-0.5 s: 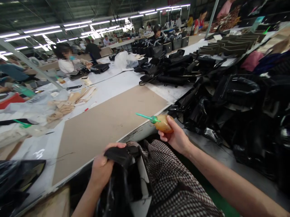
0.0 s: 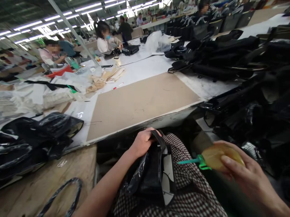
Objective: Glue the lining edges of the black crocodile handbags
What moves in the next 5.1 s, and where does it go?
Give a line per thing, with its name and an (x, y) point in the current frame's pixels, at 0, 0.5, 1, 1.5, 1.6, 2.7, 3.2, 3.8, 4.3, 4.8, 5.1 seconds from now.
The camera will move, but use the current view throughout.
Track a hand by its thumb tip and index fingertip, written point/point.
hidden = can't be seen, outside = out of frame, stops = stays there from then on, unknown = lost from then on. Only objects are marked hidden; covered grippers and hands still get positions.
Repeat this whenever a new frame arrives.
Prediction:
amber glue bottle with green nozzle: (220, 158) (210, 155) (210, 159) (215, 173) (216, 177) (213, 166) (222, 171) (220, 160) (192, 160) (190, 160) (192, 162)
black crocodile handbag: (152, 172) (157, 175) (155, 178) (155, 176) (155, 176) (156, 176) (153, 169) (125, 165) (123, 190) (123, 197) (123, 199)
left hand: (156, 138)/(161, 139) (161, 140)/(166, 143) (162, 143)/(166, 146) (162, 142)/(166, 145) (162, 142)/(166, 145) (162, 142)/(166, 145) (153, 135)/(158, 138) (145, 157)/(147, 161) (143, 186)/(146, 191) (144, 192)/(149, 198) (145, 193)/(150, 199)
right hand: (218, 155)/(216, 145) (208, 156)/(210, 145) (207, 160)/(207, 148) (213, 175)/(209, 159) (214, 180)/(210, 162) (210, 165)/(210, 153) (224, 168)/(214, 155) (223, 158)/(217, 150) (193, 161)/(193, 150) (189, 164)/(187, 152) (191, 166)/(189, 153)

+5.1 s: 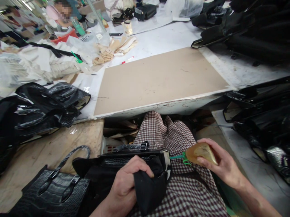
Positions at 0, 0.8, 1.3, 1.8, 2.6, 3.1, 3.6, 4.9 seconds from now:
amber glue bottle with green nozzle: (200, 154) (203, 153) (210, 157) (203, 160) (206, 159) (203, 159) (204, 158) (207, 169)
left hand: (149, 176)/(154, 183) (148, 178)/(154, 185) (148, 178)/(154, 186) (149, 177)/(154, 185) (150, 198)/(153, 199) unknown
right hand: (199, 157)/(199, 145) (202, 156)/(203, 144) (208, 158)/(209, 146) (201, 161)/(201, 149) (204, 158)/(204, 148) (202, 160)/(203, 149) (204, 160)/(206, 149) (205, 164)/(202, 157)

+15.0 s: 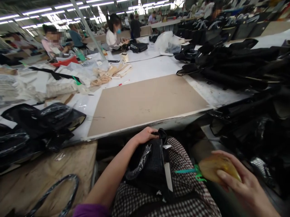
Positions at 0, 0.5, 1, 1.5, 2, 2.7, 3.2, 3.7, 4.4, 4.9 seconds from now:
amber glue bottle with green nozzle: (217, 169) (203, 158) (204, 163) (212, 181) (211, 175) (204, 165) (206, 166) (210, 171) (236, 172) (204, 156)
black crocodile handbag with white tag: (150, 165) (149, 164) (149, 165) (149, 164) (150, 165) (150, 165) (150, 165) (150, 164) (143, 153) (142, 154)
left hand: (160, 139)/(161, 139) (158, 138)/(159, 138) (158, 138)/(160, 138) (159, 138)/(160, 138) (160, 138)/(161, 139) (160, 138)/(160, 139) (160, 138)/(161, 139) (160, 137)/(160, 138) (151, 148)/(161, 150) (142, 141)/(150, 141)
right hand: (217, 169)/(214, 155) (202, 159)/(203, 148) (202, 163)/(201, 150) (210, 184)/(205, 165) (210, 173)/(207, 160) (203, 165)/(202, 154) (204, 166)/(204, 154) (210, 170)/(205, 157) (244, 167)/(229, 158) (204, 156)/(206, 148)

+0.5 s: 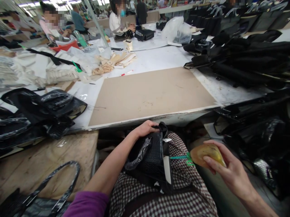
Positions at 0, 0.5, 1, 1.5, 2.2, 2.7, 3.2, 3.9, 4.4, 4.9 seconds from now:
amber glue bottle with green nozzle: (206, 156) (207, 161) (214, 179) (213, 173) (207, 163) (208, 163) (212, 169) (240, 172) (207, 154) (205, 152)
black crocodile handbag with white tag: (150, 157) (149, 158) (149, 157) (150, 158) (150, 158) (151, 158) (150, 157) (145, 147) (143, 147) (142, 149)
left hand: (160, 132)/(161, 133) (160, 133)/(162, 132) (161, 132)/(162, 132) (162, 133)/(163, 133) (162, 133)/(162, 133) (162, 133)/(163, 133) (162, 132)/(162, 133) (154, 142)/(165, 146) (145, 134)/(153, 135) (146, 139)/(155, 141)
right hand: (205, 156)/(207, 145) (204, 160)/(205, 148) (212, 182)/(208, 163) (213, 172)/(210, 158) (205, 163)/(205, 151) (207, 164)/(207, 152) (213, 168)/(208, 155) (249, 168)/(233, 158) (207, 153)/(209, 146) (203, 151)/(207, 143)

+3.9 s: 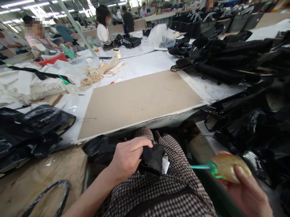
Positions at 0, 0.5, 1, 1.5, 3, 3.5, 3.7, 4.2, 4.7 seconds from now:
amber glue bottle with green nozzle: (229, 168) (198, 154) (196, 152) (194, 152) hidden hidden hidden (198, 153) (192, 148)
black crocodile handbag with white tag: (131, 157) (132, 157) (131, 159) (132, 164) hidden hidden hidden (130, 165) (131, 165)
left hand: (141, 151)/(151, 153) (133, 142)/(141, 142) (135, 147)/(144, 148) (132, 157)/(145, 156) unknown
right hand: (236, 164)/(222, 155) (197, 153)/(200, 145) (194, 152)/(198, 143) (192, 150)/(195, 143) unknown

